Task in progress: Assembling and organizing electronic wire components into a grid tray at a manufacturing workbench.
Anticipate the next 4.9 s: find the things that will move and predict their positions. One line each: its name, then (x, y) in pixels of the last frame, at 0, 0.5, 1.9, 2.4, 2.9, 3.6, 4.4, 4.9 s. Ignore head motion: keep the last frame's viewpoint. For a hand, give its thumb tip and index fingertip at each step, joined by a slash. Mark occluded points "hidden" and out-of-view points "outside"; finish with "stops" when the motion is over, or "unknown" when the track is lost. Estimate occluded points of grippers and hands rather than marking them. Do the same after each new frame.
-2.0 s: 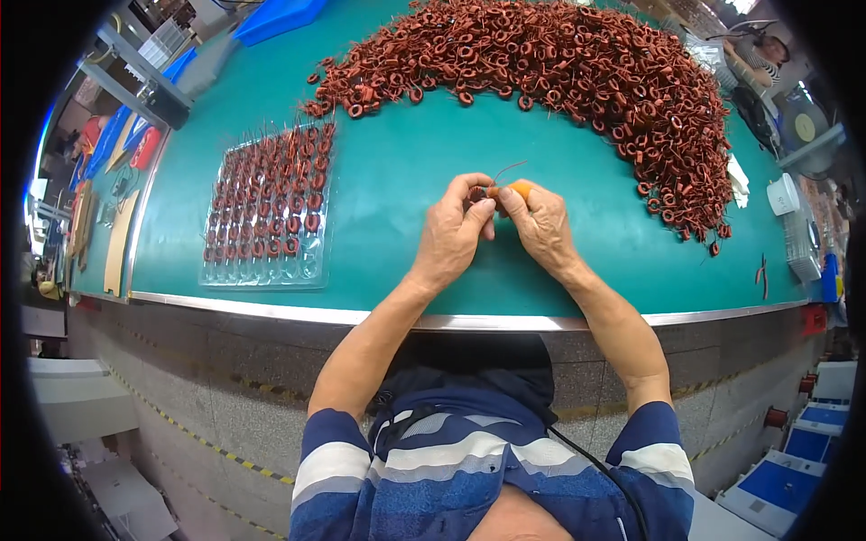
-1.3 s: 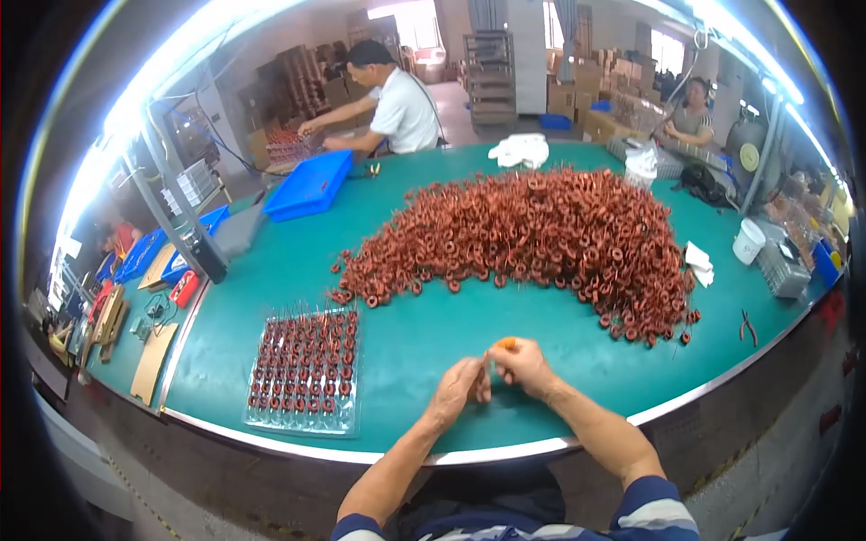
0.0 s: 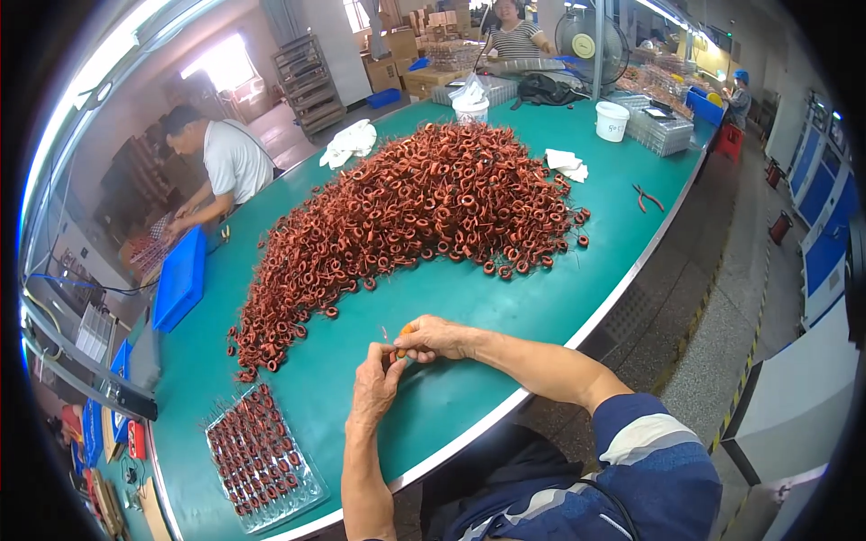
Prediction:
copper wire ring coil: (392, 356) (376, 352) (375, 357) (328, 426) (289, 485) (295, 481) (302, 476) (302, 476)
copper wire ring coil: hidden hidden hidden hidden hidden hidden (335, 337) (388, 358)
left hand: (400, 360)/(389, 352) (377, 352)/(379, 347) (374, 354)/(372, 349) (235, 471)/(234, 465) (281, 488)/(278, 486) (295, 387)/(293, 381) (342, 337)/(326, 325) (391, 359)/(392, 352)
right hand: (394, 341)/(399, 351) (386, 337)/(395, 345) (379, 333)/(377, 339) (389, 336)/(386, 338) (396, 330)/(393, 333) (397, 344)/(394, 345) (391, 341)/(387, 336) (388, 342)/(383, 340)

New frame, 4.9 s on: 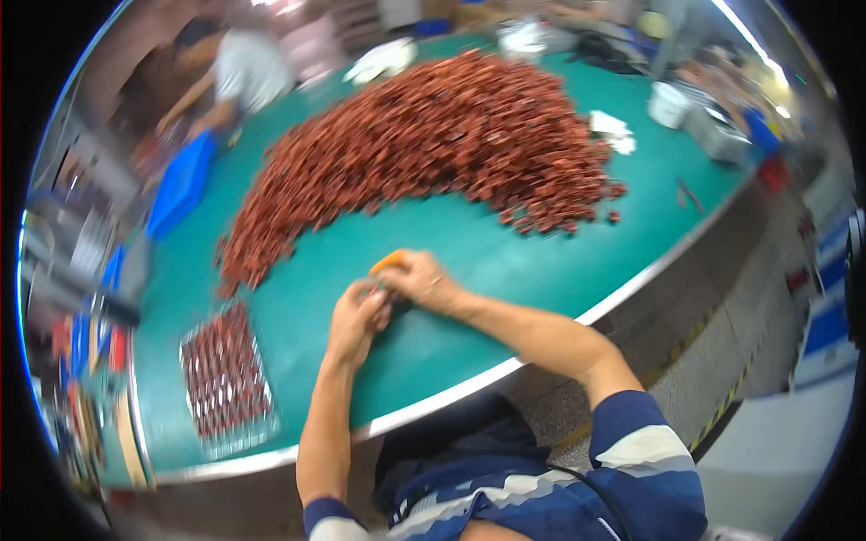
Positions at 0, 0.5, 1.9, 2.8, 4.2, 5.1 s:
copper wire ring coil: (377, 291) (369, 284) (384, 271) (377, 273) (395, 276) (392, 274)
left hand: (380, 293)/(384, 285) (383, 280)/(377, 272) (385, 266)/(387, 265) (381, 276)/(376, 266) (396, 282)/(390, 274) (392, 281)/(393, 275)
right hand: (381, 273)/(375, 270) (379, 269)/(376, 274) (393, 261)/(397, 256) (394, 253)/(395, 268) (398, 260)/(403, 276) (394, 268)/(402, 274)

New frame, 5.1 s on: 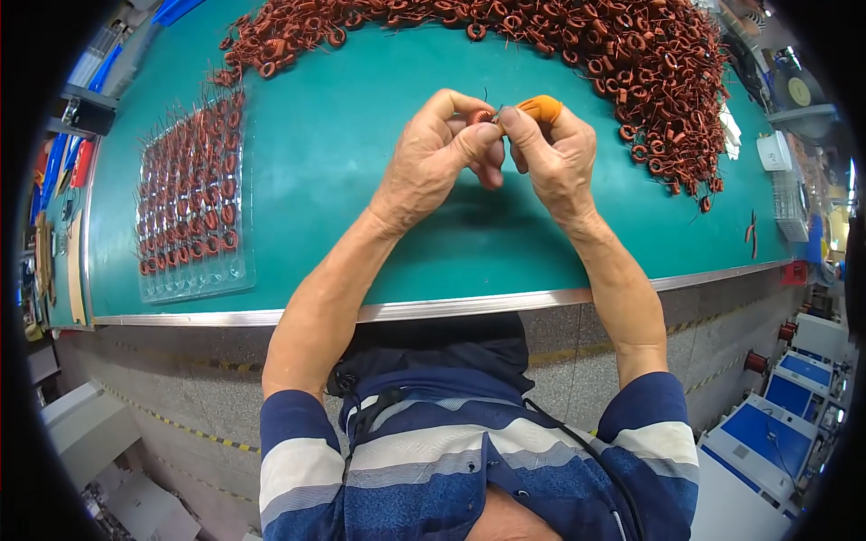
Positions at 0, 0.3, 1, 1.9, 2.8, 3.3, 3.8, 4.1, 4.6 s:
copper wire ring coil: (482, 119) (483, 115) (479, 114) (234, 223) (239, 264) (222, 279) stops
left hand: (498, 129)/(491, 121) (495, 116)/(488, 112) (476, 112)/(488, 116) (241, 217)/(240, 207) (233, 261)/(224, 255) outside outside outside unknown
right hand: (504, 114)/(503, 126) (511, 110)/(509, 122) (494, 112)/(488, 93) (524, 87)/(500, 89) (512, 93)/(492, 96) (491, 88)/(475, 92) (533, 94)/(527, 88) (684, 35)/(694, 23) (656, 31)/(660, 28)

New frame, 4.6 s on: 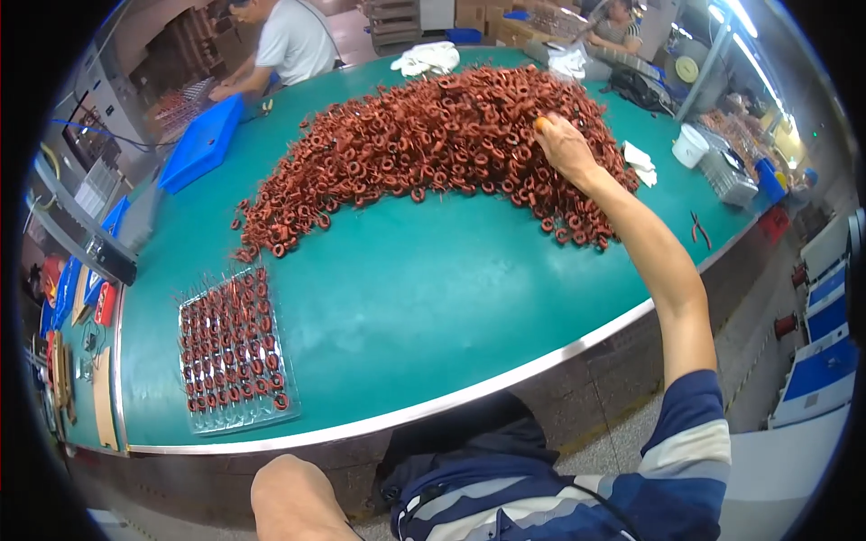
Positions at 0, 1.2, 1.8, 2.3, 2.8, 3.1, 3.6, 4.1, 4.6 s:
copper wire ring coil: hidden (547, 93) (447, 258) (395, 298) (398, 318) (387, 319) (409, 318) (417, 344) (422, 300)
left hand: outside (428, 388)/(441, 380) (454, 270)/(441, 242) (420, 297)/(409, 279) (408, 306)/(413, 304) (401, 314)/(405, 301) (421, 325)/(418, 308) (422, 339)/(426, 326) (428, 299)/(424, 288)
right hand: (540, 133)/(542, 128) (549, 92)/(550, 96) (466, 240)/(471, 247) (432, 291)/(433, 283) (442, 287)/(439, 296) (435, 307)/(426, 307) (447, 282)/(434, 300) (449, 308)/(439, 314) (454, 287)/(442, 303)

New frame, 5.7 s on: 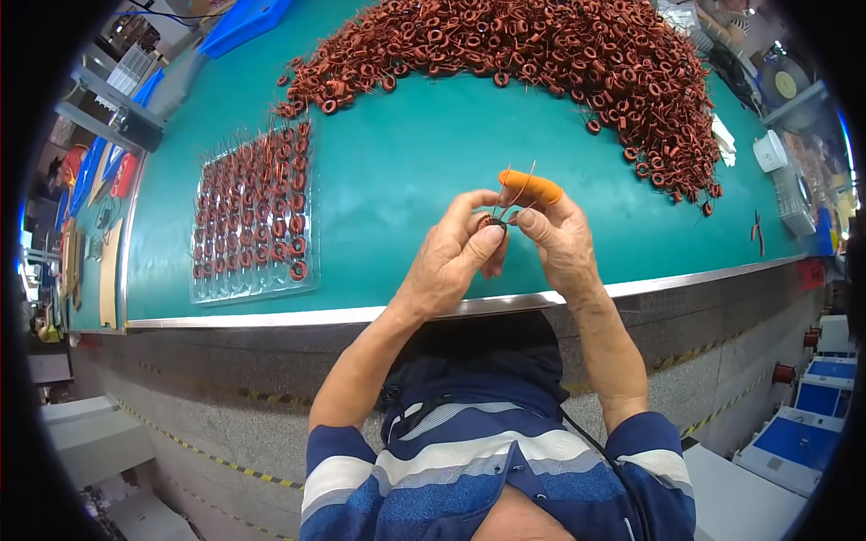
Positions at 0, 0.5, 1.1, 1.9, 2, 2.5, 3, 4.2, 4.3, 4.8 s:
copper wire ring coil: (491, 225) (486, 230) (231, 273) (280, 271) stops
copper wire ring coil: hidden hidden hidden (460, 210) (459, 216) (451, 241) (477, 242) (448, 236) (449, 241) (468, 255)
left hand: (498, 222)/(502, 203) (478, 240)/(480, 228) (235, 276)/(232, 270) (434, 256)/(399, 213) (461, 241)/(436, 200) (428, 220)/(460, 224) (481, 258)/(485, 232) (465, 247)/(464, 225) (465, 251)/(462, 227) (468, 253)/(476, 245)
right hand: (520, 213)/(509, 178) (499, 214)/(499, 197) (591, 118)/(600, 101) (462, 206)/(472, 161) (459, 212)/(467, 174) (470, 234)/(466, 202) (491, 225)/(490, 212) (498, 243)/(488, 239) (516, 231)/(498, 236) (506, 225)/(498, 229)

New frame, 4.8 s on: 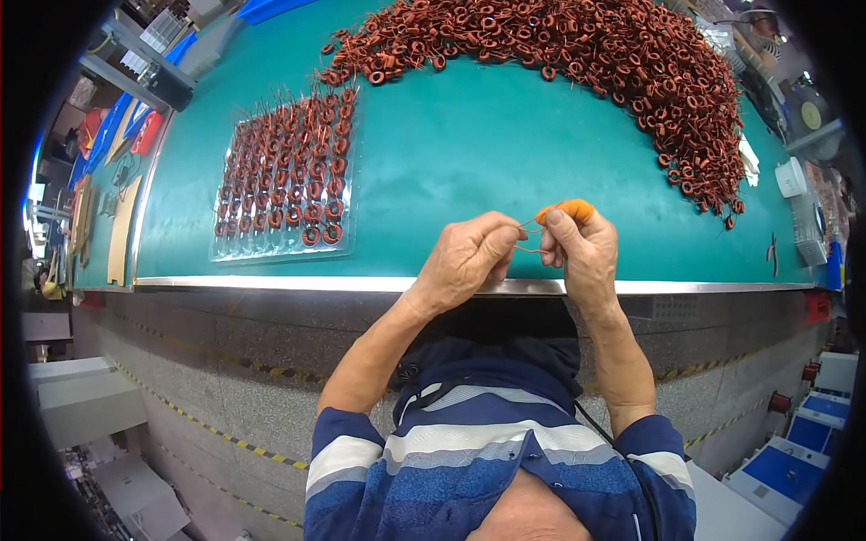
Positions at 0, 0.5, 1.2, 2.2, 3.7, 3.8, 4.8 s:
copper wire ring coil: (514, 237) (514, 246) (506, 236) (505, 241) (270, 245) (273, 242) (297, 236)
left hand: (517, 234)/(521, 228) (529, 249)/(534, 234) (519, 241)/(516, 226) (514, 249)/(507, 231) (282, 249)/(278, 243) (282, 242)/(277, 236) (359, 279)/(360, 272)
right hand: (555, 211)/(545, 215) (550, 237)/(554, 229) (549, 230)/(539, 238) (535, 225)/(528, 238) (612, 176)/(604, 167) (628, 179)/(623, 169) (572, 89)/(584, 86)

